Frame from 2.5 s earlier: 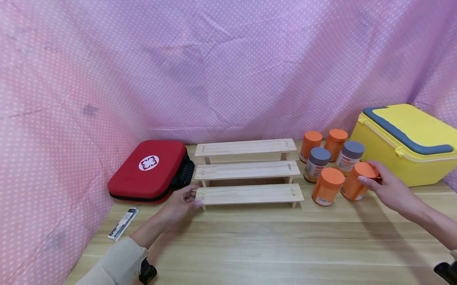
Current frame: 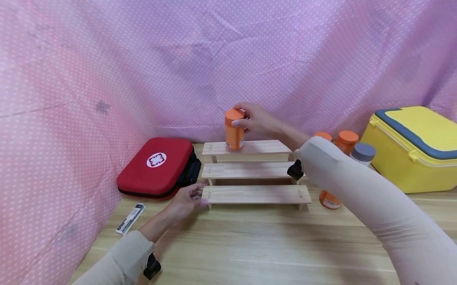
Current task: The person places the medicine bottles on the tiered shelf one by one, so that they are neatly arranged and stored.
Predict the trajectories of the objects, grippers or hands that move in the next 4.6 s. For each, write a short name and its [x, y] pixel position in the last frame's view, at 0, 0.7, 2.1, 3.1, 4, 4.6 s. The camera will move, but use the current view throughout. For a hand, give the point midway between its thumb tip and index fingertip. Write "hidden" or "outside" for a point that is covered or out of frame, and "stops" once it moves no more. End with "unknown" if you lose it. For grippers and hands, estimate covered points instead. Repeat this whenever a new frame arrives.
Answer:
orange medicine bottle: [330, 199] [330, 199] [337, 190] [342, 184] [298, 129] [271, 131]
right hand: [229, 120] [235, 117] [339, 179] [347, 174] [303, 114] [268, 118]

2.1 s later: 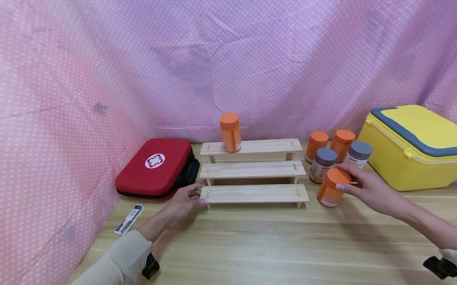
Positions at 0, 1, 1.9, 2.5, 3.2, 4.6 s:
orange medicine bottle: [333, 188] [338, 183] [294, 128] [268, 130] stops
right hand: [336, 178] [344, 172] [299, 113] [265, 118] [286, 114] [358, 151]

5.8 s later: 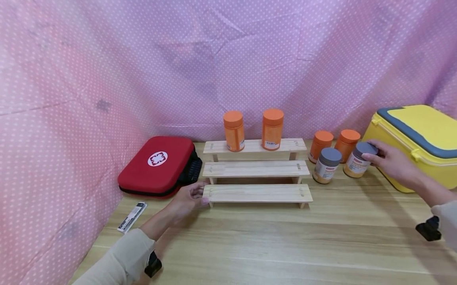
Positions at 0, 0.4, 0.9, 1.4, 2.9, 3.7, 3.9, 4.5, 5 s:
gray-capped medicine bottle: [360, 159] [370, 163] [360, 157] [288, 157] [236, 157] stops
right hand: [365, 151] [376, 151] [371, 142] [290, 144] [237, 143] [337, 145] [338, 151] [329, 156] [332, 156]

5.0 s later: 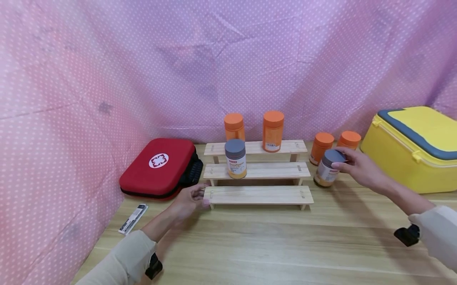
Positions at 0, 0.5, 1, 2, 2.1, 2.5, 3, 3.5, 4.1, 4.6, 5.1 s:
gray-capped medicine bottle: [329, 168] [335, 157] [302, 149] [275, 157] stops
orange medicine bottle: [348, 142] [348, 142] [348, 142] [348, 142] [348, 142] [348, 142] [348, 142] [345, 147] [355, 150] [338, 172] [309, 179]
right hand: [333, 158] [341, 146] [304, 138] [273, 148] [274, 148] [300, 145] [350, 123] [349, 134] [358, 142] [345, 161] [311, 168]

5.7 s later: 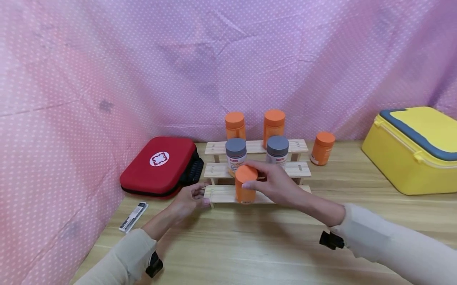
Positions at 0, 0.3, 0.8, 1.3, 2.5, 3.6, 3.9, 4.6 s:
orange medicine bottle: [322, 148] [322, 148] [322, 148] [322, 148] [322, 148] [337, 178] [329, 183] [283, 182]
right hand: [240, 176] [234, 176] [237, 176] [292, 181] [323, 138] [345, 169] [337, 173] [284, 173]

